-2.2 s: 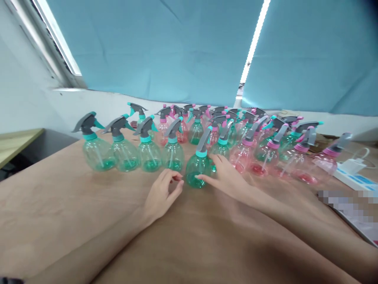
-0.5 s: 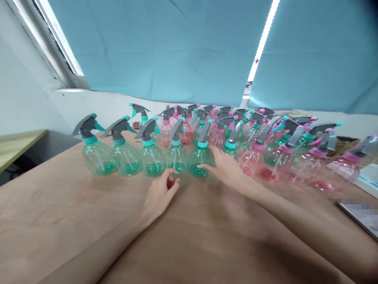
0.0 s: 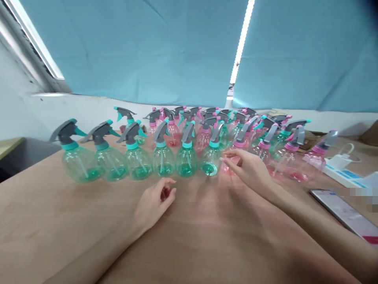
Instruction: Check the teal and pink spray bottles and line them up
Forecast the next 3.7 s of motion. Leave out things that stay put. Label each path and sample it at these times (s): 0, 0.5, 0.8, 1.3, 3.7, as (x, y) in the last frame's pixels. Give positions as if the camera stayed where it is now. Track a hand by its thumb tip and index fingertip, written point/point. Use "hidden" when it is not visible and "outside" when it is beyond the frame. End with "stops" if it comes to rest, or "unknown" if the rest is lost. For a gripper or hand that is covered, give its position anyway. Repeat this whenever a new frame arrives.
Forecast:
teal spray bottle: (211, 155) (214, 154) (213, 154) (218, 168) (232, 187)
left hand: (174, 190)/(175, 186) (194, 218)/(196, 194) (195, 219)/(196, 194) (193, 213)/(194, 192) (236, 178)/(235, 174)
right hand: (224, 160)/(224, 156) (210, 160)/(221, 142) (208, 158)/(218, 144) (211, 173)/(222, 156) (228, 228)/(214, 189)

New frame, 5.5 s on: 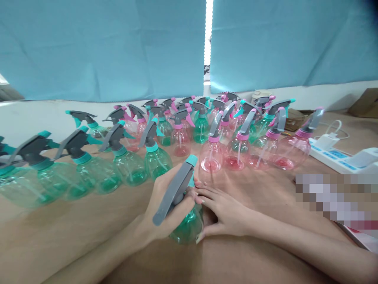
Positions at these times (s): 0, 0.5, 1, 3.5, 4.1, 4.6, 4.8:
left hand: (194, 193)/(190, 192) (195, 191)/(191, 187) (194, 189)/(200, 170) stops
right hand: (200, 244)/(189, 197) (200, 244)/(188, 196) (205, 235)/(190, 198) (212, 215)/(202, 193) stops

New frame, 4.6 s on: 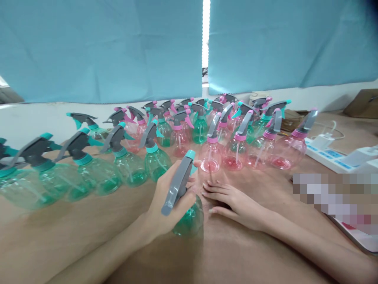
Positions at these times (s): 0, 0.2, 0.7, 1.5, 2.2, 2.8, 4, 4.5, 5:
left hand: (196, 186)/(201, 166) (195, 188)/(200, 167) (192, 189)/(199, 166) (195, 188)/(196, 181) (192, 188)/(197, 183) (193, 190)/(202, 170) (192, 190)/(200, 169) unknown

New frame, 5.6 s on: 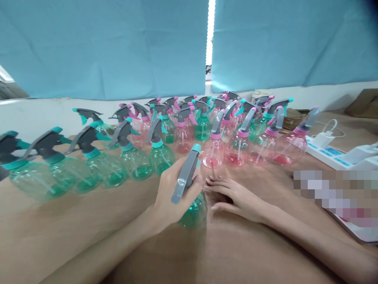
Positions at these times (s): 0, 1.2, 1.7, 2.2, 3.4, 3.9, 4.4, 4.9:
teal spray bottle: (190, 196) (196, 174) (187, 159) (186, 154) (184, 150) stops
pink spray bottle: (214, 148) (214, 148) (214, 148) (214, 148) (214, 148) (212, 150) (216, 166) (208, 212)
left hand: (201, 176)/(197, 182) (176, 189)/(176, 191) (187, 201)/(190, 193) (188, 201)/(192, 191) (189, 200)/(192, 189) (191, 201)/(191, 186) (191, 200)/(193, 191) (201, 210)/(196, 178)
right hand: (214, 210)/(203, 188) (194, 189)/(199, 160) (188, 168)/(194, 150) (185, 164)/(192, 142) (215, 150)/(221, 134) (209, 148)/(216, 142) (217, 169)/(222, 156) (203, 224)/(209, 189)

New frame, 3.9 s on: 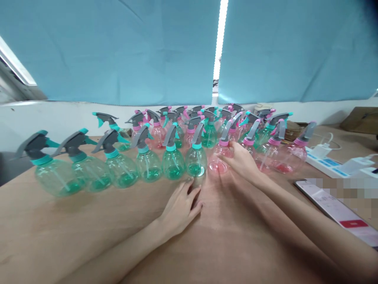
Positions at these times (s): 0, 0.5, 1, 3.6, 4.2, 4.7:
pink spray bottle: (221, 155) (226, 169) (223, 208) (204, 189) stops
left hand: (201, 202)/(201, 188) (201, 201)/(202, 193) (216, 207)/(210, 178) (205, 179)/(214, 164) (204, 180)/(210, 171) (204, 180)/(213, 165)
right hand: (218, 153)/(224, 148) (227, 172)/(230, 161) (218, 219)/(222, 189) (222, 193)/(216, 178) stops

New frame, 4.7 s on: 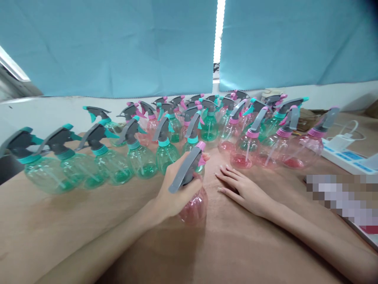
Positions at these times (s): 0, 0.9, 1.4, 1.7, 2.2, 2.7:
left hand: (196, 180)/(207, 163) (197, 181)/(207, 168) (200, 179)/(202, 174) (201, 179)/(204, 172) (197, 182)/(207, 170) (198, 181)/(207, 172)

